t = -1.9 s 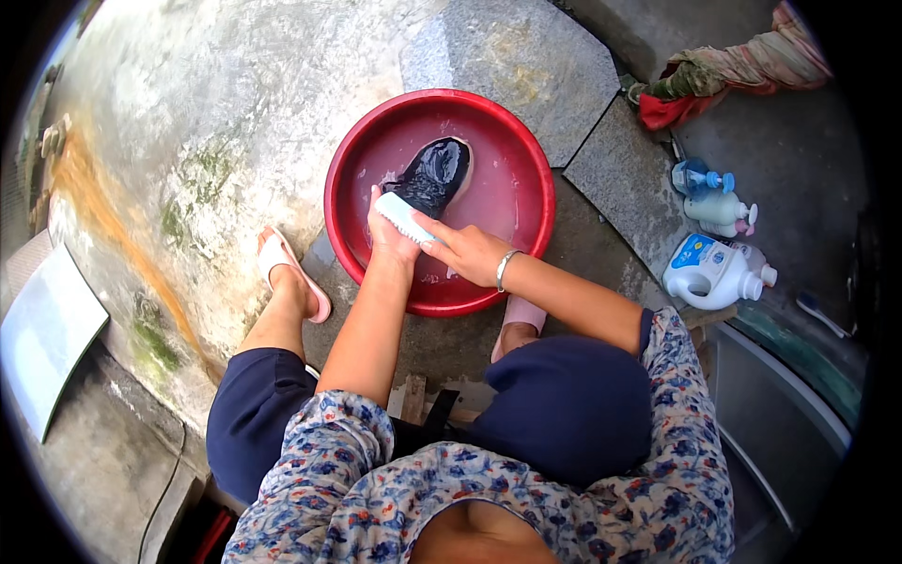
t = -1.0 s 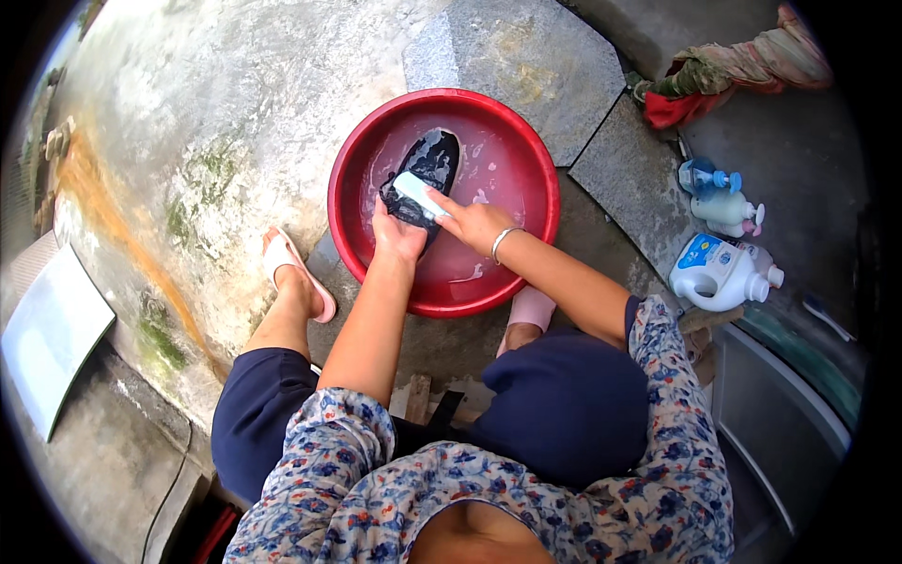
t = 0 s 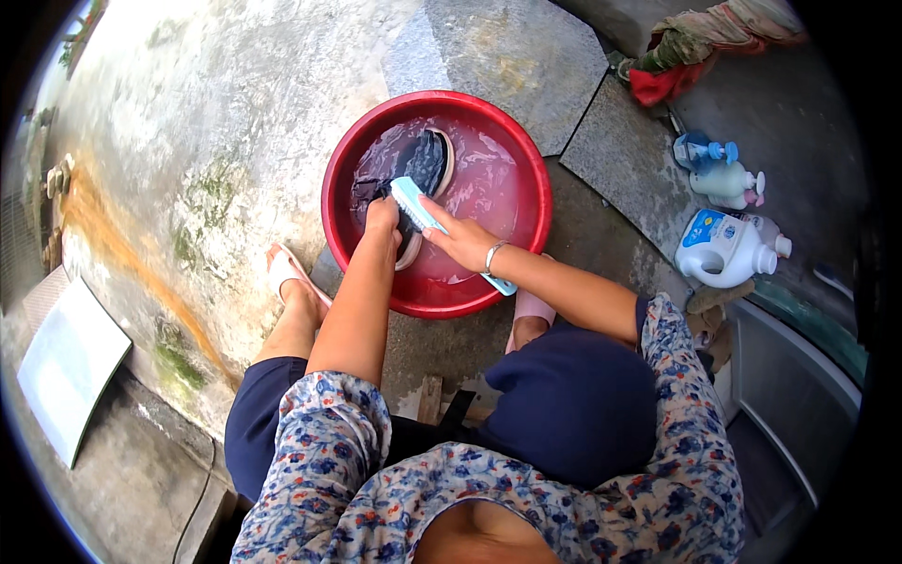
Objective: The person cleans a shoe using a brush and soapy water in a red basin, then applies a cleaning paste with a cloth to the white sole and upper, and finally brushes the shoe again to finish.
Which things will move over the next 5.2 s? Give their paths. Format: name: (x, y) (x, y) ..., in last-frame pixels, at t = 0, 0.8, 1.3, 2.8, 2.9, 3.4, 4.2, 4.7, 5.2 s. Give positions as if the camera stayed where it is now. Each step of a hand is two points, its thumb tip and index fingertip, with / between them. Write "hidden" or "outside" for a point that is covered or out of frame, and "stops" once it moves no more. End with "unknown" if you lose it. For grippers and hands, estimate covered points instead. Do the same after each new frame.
black sneaker with white sole: (419, 176) (411, 191) (435, 183) (414, 182) (419, 184) (400, 195) (395, 209) (418, 201) (435, 205)
light blue scrub brush: (437, 226) (477, 198) (453, 204) (462, 206) (463, 203) (456, 193) (479, 243) (463, 222) (469, 211)
left hand: (397, 188)/(405, 188) (412, 217)/(385, 202) (414, 208)/(404, 197) (427, 220)/(407, 183) (438, 229)/(402, 184) (421, 233)/(378, 211) (374, 203)/(406, 191) (389, 205)/(417, 192) (410, 207)/(429, 202)
right hand: (428, 230)/(423, 190) (474, 204)/(476, 170) (445, 229)/(447, 181) (464, 232)/(482, 175) (460, 230)/(478, 171) (452, 221)/(472, 184) (495, 240)/(472, 219) (458, 220)/(453, 193) (471, 212)/(464, 207)

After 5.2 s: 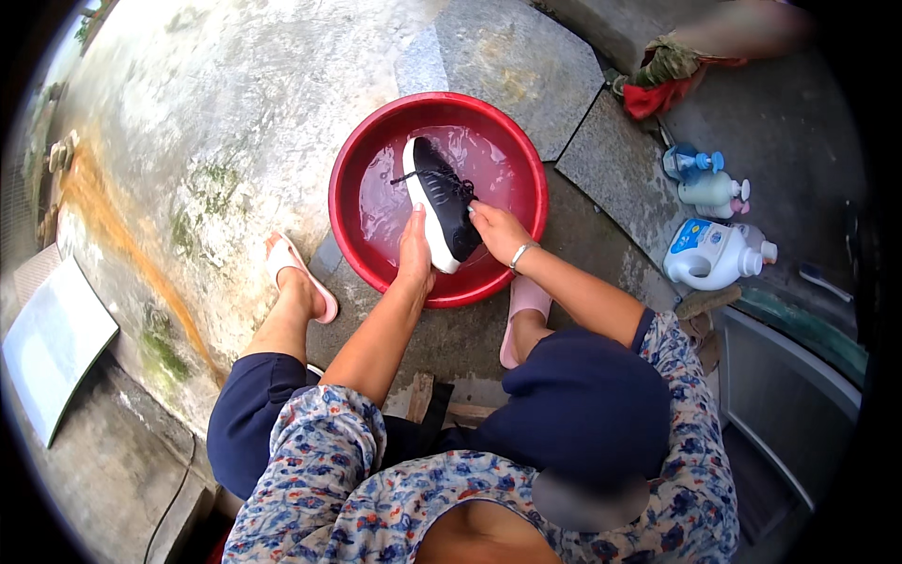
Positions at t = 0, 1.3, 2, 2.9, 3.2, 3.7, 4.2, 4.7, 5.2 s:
black sneaker with white sole: (440, 202) (424, 198) (420, 181) (413, 192) (418, 202) (404, 190) (373, 195) (407, 210) (425, 190)
light blue scrub brush: (472, 209) (461, 211) (479, 225) (484, 214) (455, 216) (477, 191) (447, 213) (466, 194) (494, 182)
left hand: (416, 201)/(433, 200) (409, 192)/(414, 190) (419, 221)/(395, 175) (400, 190)/(400, 188) (393, 189)/(419, 190) (380, 187)/(414, 175) (358, 204)/(385, 184) (388, 210)/(421, 207) (430, 231)/(407, 176)
right hand: (474, 209)/(467, 205) (466, 207)/(460, 206) (504, 235)/(487, 225) (512, 246)/(496, 219) (478, 233)/(462, 215) (489, 215)/(482, 197) (485, 244)/(464, 217) (481, 215)/(472, 196) (506, 210)/(500, 184)

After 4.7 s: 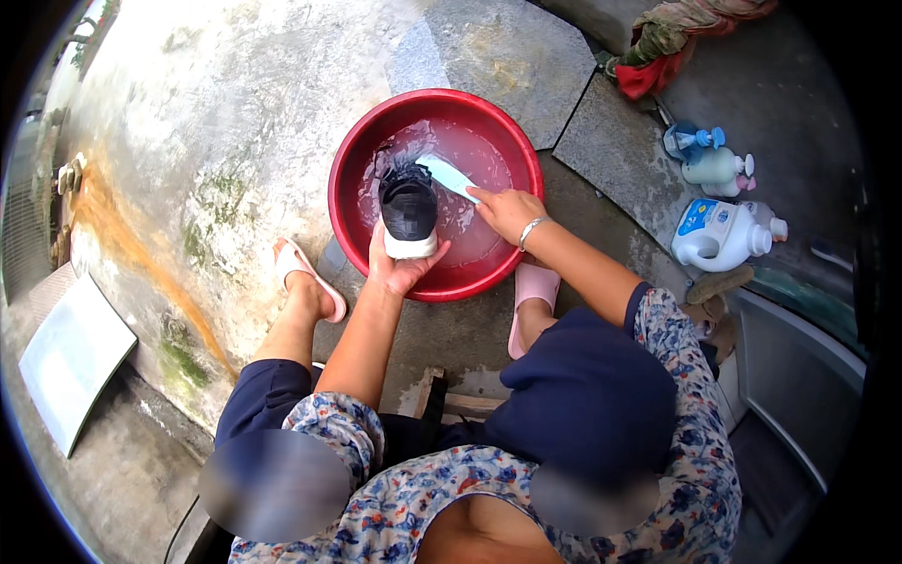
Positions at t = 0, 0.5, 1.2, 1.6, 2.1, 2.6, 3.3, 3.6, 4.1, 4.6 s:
black sneaker with white sole: (407, 207) (425, 186) (414, 183) (390, 196) (371, 190) (394, 198) (374, 155) (432, 168) (410, 127) (336, 139)
light blue scrub brush: (465, 188) (494, 173) (476, 181) (479, 192) (411, 252) stops
left hand: (389, 209)/(420, 204) (433, 227)/(406, 175) (423, 227)/(386, 177) (379, 226)/(382, 192) (346, 216)/(366, 196) (369, 212)/(391, 194) (365, 222)/(340, 139) (372, 174)/(339, 149) (445, 196)/(428, 159) (317, 199)/(371, 153)
right hand: (481, 208)/(472, 189) (506, 201)/(498, 176) (481, 216)/(486, 180) (465, 212)/(464, 159) (469, 165)/(457, 172) (439, 182)/(415, 154) (453, 161)/(414, 130) (453, 143)/(449, 145) (443, 133)/(451, 125) (371, 171)/(371, 132)

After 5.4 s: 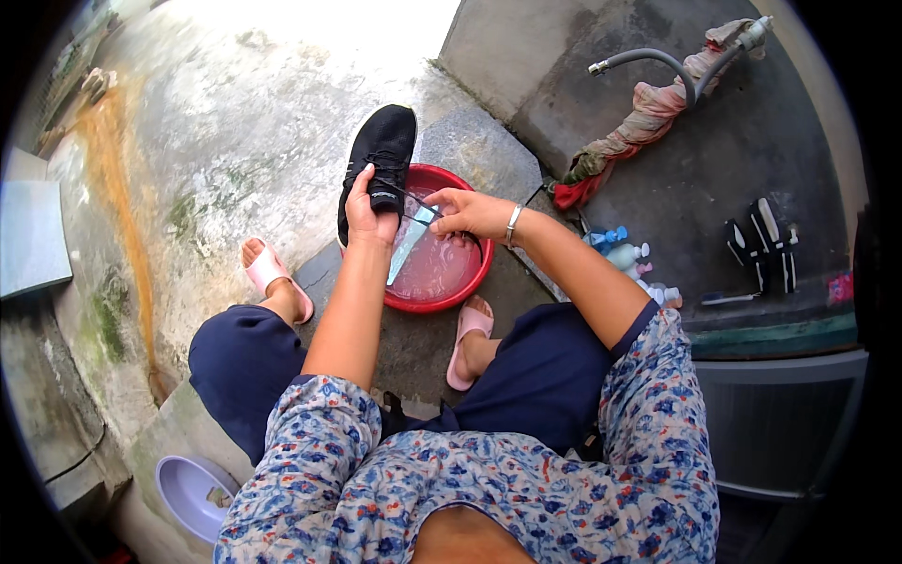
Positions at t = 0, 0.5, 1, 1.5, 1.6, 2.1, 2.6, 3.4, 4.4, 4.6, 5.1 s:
black sneaker with white sole: (378, 166) (419, 184) (416, 171) (423, 192) (425, 196) (399, 204) (419, 205) (504, 175) (485, 206) (486, 195) (484, 193)
white soap bar: (768, 219) (768, 219) (768, 219) (768, 219) (765, 214) hidden hidden (630, 194) (503, 146) (512, 126) (533, 143)
left hand: (371, 160)/(382, 147) (360, 162)/(417, 156) (403, 155)/(417, 155) (413, 171)/(423, 174) (411, 175)/(423, 178) (389, 186)/(398, 189) (411, 185)/(419, 189) (482, 153)/(503, 158) (457, 172)/(494, 180) (460, 165)/(496, 174) (454, 157)/(494, 164)
right hand: (433, 226)/(426, 201) (426, 161)/(410, 150) (562, 185)/(552, 171) (748, 212)/(761, 211) (756, 205)/(774, 209) (757, 198)/(767, 210) (760, 200)/(781, 201) (642, 169)/(615, 168) (483, 147)/(496, 133) (501, 135)/(507, 109) (510, 141)/(516, 117)

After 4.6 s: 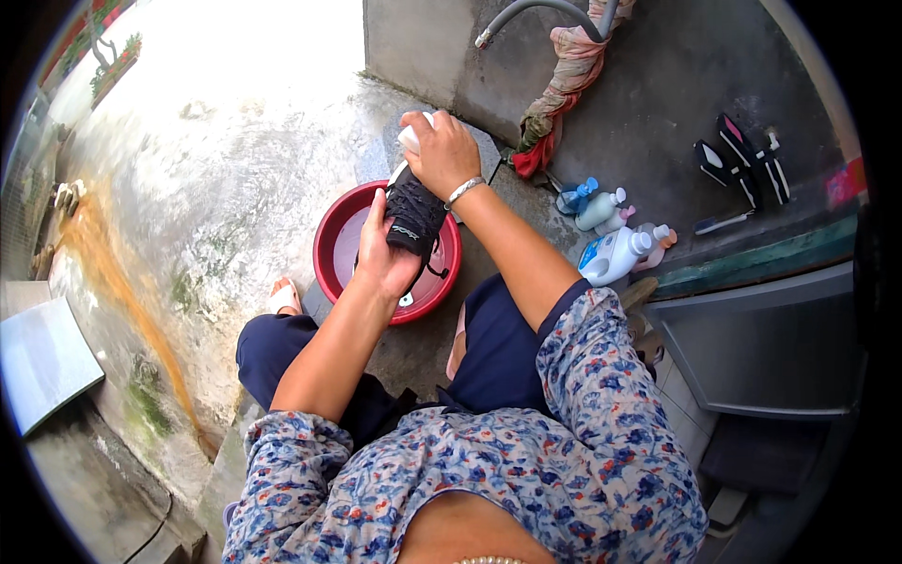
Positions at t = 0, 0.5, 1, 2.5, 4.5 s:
black sneaker with white sole: (414, 209) (408, 210) (422, 189) (405, 188) (385, 221)
white soap bar: (416, 135) (424, 153) (393, 193) (350, 268) (466, 147)
left hand: (380, 191)/(420, 185) (369, 187)/(409, 179) (367, 190)/(405, 181) (350, 207)/(374, 194) (386, 194)/(384, 194)
right hand: (413, 145)/(408, 119) (411, 155)/(407, 131) (385, 187)/(373, 169) (336, 283)/(330, 240) (454, 137)/(465, 88)

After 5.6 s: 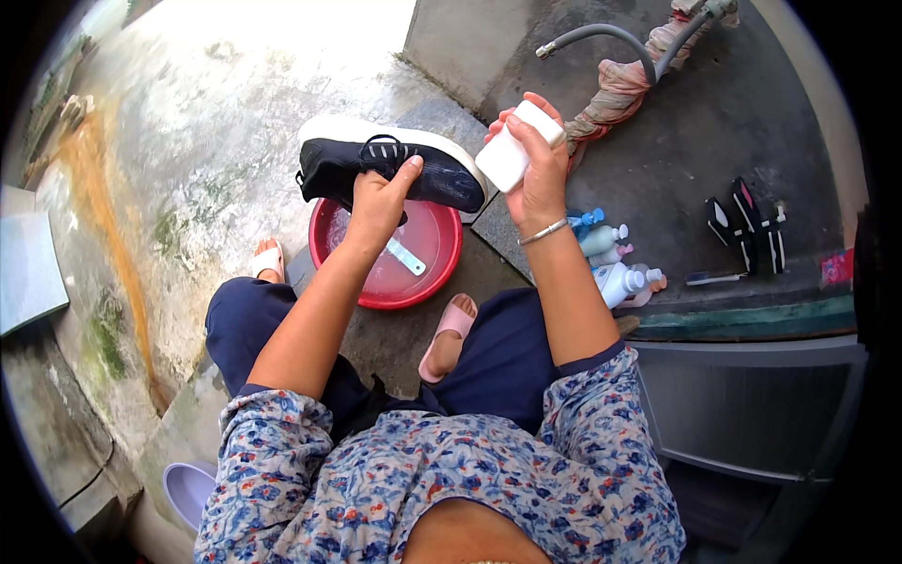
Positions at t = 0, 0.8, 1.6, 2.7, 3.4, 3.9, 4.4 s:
black sneaker with white sole: (390, 165) (384, 177) (445, 207) (411, 195) (424, 218) (419, 219) (411, 193)
white soap bar: (517, 145) (485, 124) (477, 134) (507, 150) (499, 139) (467, 160) (469, 125)
left hand: (419, 156)/(420, 178) (436, 184)/(432, 205) (461, 196)/(464, 182) (420, 165)/(429, 163) (439, 188)/(446, 189) (423, 171)/(438, 176) (399, 151)/(417, 149)
right hand: (509, 115)/(526, 92) (451, 117)/(474, 86) (462, 115)/(494, 79) (478, 146)/(492, 109) (460, 149)/(470, 109) (431, 184)/(430, 143) (426, 135)/(440, 92)

